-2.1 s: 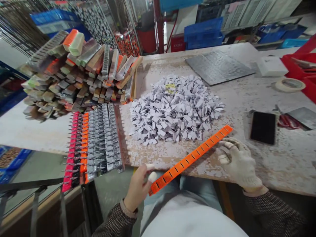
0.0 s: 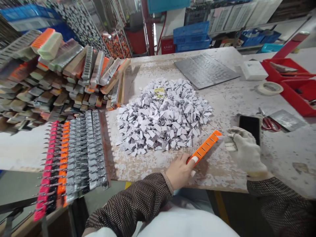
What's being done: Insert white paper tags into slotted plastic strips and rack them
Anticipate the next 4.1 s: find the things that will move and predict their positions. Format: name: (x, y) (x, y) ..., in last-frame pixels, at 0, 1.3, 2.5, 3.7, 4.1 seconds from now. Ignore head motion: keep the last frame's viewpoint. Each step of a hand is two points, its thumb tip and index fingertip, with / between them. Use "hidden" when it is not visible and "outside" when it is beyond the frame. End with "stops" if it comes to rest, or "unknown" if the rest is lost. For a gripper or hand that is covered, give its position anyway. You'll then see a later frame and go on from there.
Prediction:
orange slotted plastic strip: (187, 168) (185, 174) (188, 173) (193, 171) (192, 171)
left hand: (193, 172)/(196, 161) (195, 133)/(194, 133) (207, 170)/(202, 157) (202, 172)/(202, 158) (202, 173)/(201, 159)
right hand: (224, 139)/(225, 139) (221, 157)/(222, 156) (224, 149)/(223, 148) (218, 142)/(216, 140) (220, 142)/(215, 140)

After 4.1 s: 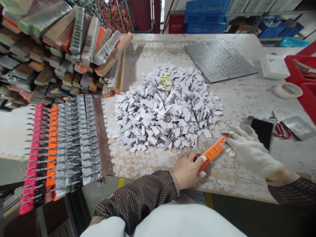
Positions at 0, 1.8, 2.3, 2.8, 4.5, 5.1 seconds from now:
orange slotted plastic strip: (194, 172) (186, 186) (192, 177) (190, 175) (198, 169) (195, 171)
white paper tag: hidden (218, 156) (226, 156) (221, 152) (218, 151) (218, 151)
left hand: (204, 174)/(203, 160) (217, 162)/(212, 160) (210, 165)/(206, 156) (203, 172)/(199, 158) stops
right hand: (227, 144)/(221, 141) (218, 161)/(220, 159) (229, 157)/(226, 155) (222, 151)/(221, 152) unknown

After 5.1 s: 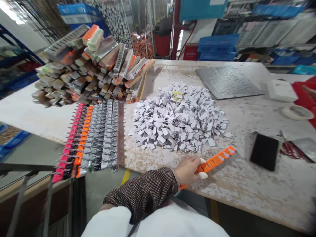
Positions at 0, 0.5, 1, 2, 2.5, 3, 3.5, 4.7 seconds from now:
orange slotted plastic strip: (197, 173) (196, 173) (195, 174) (185, 182) (186, 181) (193, 178) stops
white paper tag: hidden hidden hidden (201, 155) (208, 159) (216, 164) (219, 162) hidden
white paper tag: hidden hidden hidden hidden hidden hidden (205, 169) (208, 159)
left hand: (206, 178)/(205, 164) (204, 176)/(203, 164) (204, 174)/(205, 164) (204, 153)/(198, 148) (209, 157)/(204, 153) (216, 163)/(211, 156) (199, 169)/(205, 166) (205, 162)/(204, 152)

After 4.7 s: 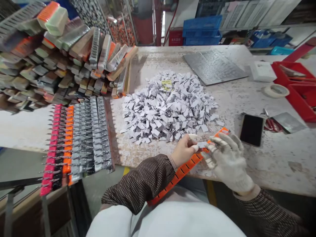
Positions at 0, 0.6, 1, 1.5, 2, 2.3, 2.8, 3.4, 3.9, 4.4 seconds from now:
orange slotted plastic strip: (190, 165) (190, 165) (191, 164) (192, 165) (194, 165) (195, 164) (196, 164) (196, 164) stops
white paper tag: (202, 145) (207, 149) (207, 157) (212, 149) (211, 149) (211, 150) hidden hidden hidden (210, 148)
left hand: (199, 149)/(198, 139) (206, 158)/(204, 152) (210, 162)/(201, 161) (200, 165)/(198, 154) (200, 167)/(198, 154) (201, 168)/(198, 155) (202, 169)/(198, 155) (203, 168)/(199, 155) (202, 168)/(198, 156) (199, 165)/(198, 156)
right hand: (204, 150)/(207, 145) (207, 152)/(206, 150) (213, 155)/(209, 153) (215, 149)/(217, 148) (212, 147)/(214, 148) (212, 148)/(212, 148) (210, 150)/(211, 148) (210, 149)/(211, 150) (209, 151)/(208, 149) (214, 124)/(217, 121)

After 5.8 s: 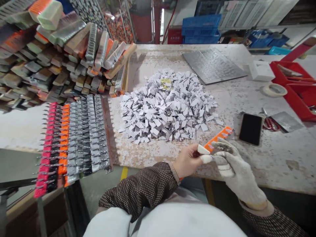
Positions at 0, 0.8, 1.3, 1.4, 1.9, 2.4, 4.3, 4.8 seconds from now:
white paper tag: (212, 158) (208, 153) (209, 150) (209, 150) hidden hidden hidden hidden
white paper tag: hidden hidden hidden hidden (217, 125) (208, 158) (207, 153) hidden
left hand: (217, 159)/(207, 156) (198, 167)/(196, 156) (200, 166)/(197, 156) (201, 166)/(198, 156) (202, 156)/(201, 150) (210, 165)/(197, 166) (198, 168)/(195, 159) (215, 162)/(209, 160)
right hand: (216, 158)/(209, 150) (209, 149)/(207, 149) (218, 124)/(216, 122) (215, 119)/(213, 116) (210, 124)/(216, 127) unknown

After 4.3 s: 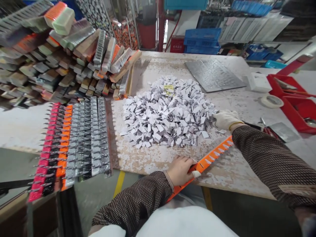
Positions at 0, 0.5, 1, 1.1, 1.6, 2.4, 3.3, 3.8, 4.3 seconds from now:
white paper tag: hidden (210, 160) (208, 173) (211, 168) (206, 167) hidden hidden hidden hidden
white paper tag: hidden hidden hidden hidden hidden hidden (211, 150) (199, 180) (204, 172)
left hand: (199, 176)/(196, 166) (218, 170)/(211, 168) (201, 179)/(198, 175) (198, 176)/(194, 169) (195, 181)/(193, 171) (195, 181)/(192, 172) (208, 170)/(203, 162) (206, 187)/(191, 187) (195, 182)/(190, 171)
right hand: (207, 121)/(212, 119) (214, 159)/(214, 158) (214, 172)/(216, 176) (212, 169)/(217, 173) (207, 166)/(212, 169) (207, 162)/(208, 163) (215, 144)/(217, 147) (212, 179)/(211, 183) (204, 171)/(208, 174)

